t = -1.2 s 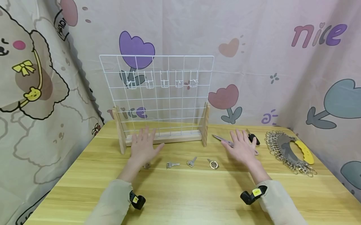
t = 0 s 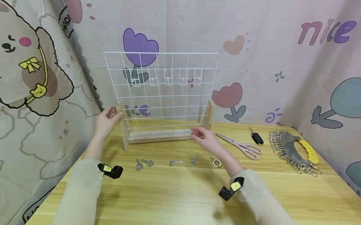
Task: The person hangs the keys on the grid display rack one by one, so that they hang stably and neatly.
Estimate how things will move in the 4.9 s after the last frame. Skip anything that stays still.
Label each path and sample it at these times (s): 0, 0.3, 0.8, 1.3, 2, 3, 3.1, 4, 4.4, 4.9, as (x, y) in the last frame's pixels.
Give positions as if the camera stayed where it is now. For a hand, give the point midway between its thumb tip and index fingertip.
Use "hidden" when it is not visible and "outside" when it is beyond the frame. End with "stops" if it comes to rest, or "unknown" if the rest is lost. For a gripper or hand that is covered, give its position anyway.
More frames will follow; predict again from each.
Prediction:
silver key: (148, 162) (148, 162) (148, 162) (148, 162) (153, 155) (140, 105) (139, 101) (136, 93) (134, 90) (134, 90)
right hand: (187, 133) (163, 138) (145, 156) (146, 163) (149, 152) (135, 96) (133, 92) (130, 86) (137, 104) (150, 139)

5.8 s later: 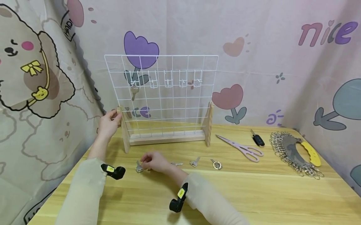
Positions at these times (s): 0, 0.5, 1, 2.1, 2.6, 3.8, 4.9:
silver key: (139, 167) (138, 167) (137, 168) (134, 170) (140, 166) (166, 126) (151, 97)
right hand: (136, 166) (134, 170) (134, 170) (131, 172) (138, 163) (159, 118) (149, 87)

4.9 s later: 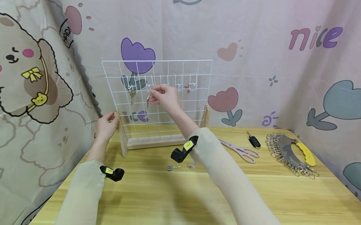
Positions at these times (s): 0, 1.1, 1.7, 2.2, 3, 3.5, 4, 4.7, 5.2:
silver key: (173, 167) (173, 167) (173, 167) (173, 167) (170, 167) (169, 167) (173, 156) (177, 138) (175, 122)
right hand: (146, 91) (147, 93) (159, 121) (167, 151) (166, 169) (164, 168) (169, 154) (173, 133) (170, 116)

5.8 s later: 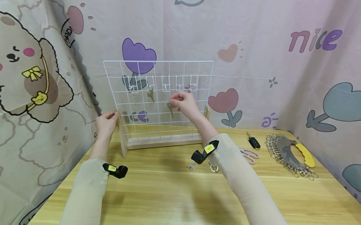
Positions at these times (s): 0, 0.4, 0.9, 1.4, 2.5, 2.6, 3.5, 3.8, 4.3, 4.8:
silver key: (170, 108) (166, 96) stops
right hand: (166, 100) (162, 88) (162, 87) (162, 89) (181, 124) (184, 131) (190, 162) (186, 166) (186, 171) (186, 166)

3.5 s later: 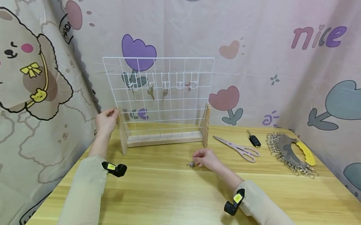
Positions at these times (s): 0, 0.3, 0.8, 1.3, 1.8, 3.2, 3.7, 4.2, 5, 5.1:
silver key: (192, 164) (191, 165) (189, 165) (192, 165) (193, 151) (182, 101) (182, 93) stops
right hand: (190, 160) (186, 164) (186, 168) (186, 164) (189, 147) (178, 92) (178, 84) (178, 83) (182, 94) (185, 98)

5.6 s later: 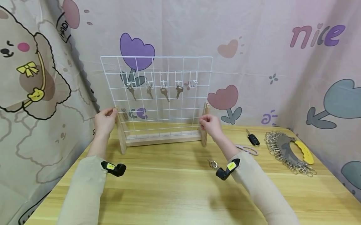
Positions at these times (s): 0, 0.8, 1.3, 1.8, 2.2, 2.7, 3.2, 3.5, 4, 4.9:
key with a metal ring: (213, 164) (213, 164) (212, 164) (213, 165) (215, 161) (216, 152) (214, 131) (210, 120) (205, 101) (197, 87)
right hand: (196, 121) (213, 153) (211, 163) (210, 165) (211, 160) (211, 149) (211, 128) (207, 116) (203, 94) (195, 82)

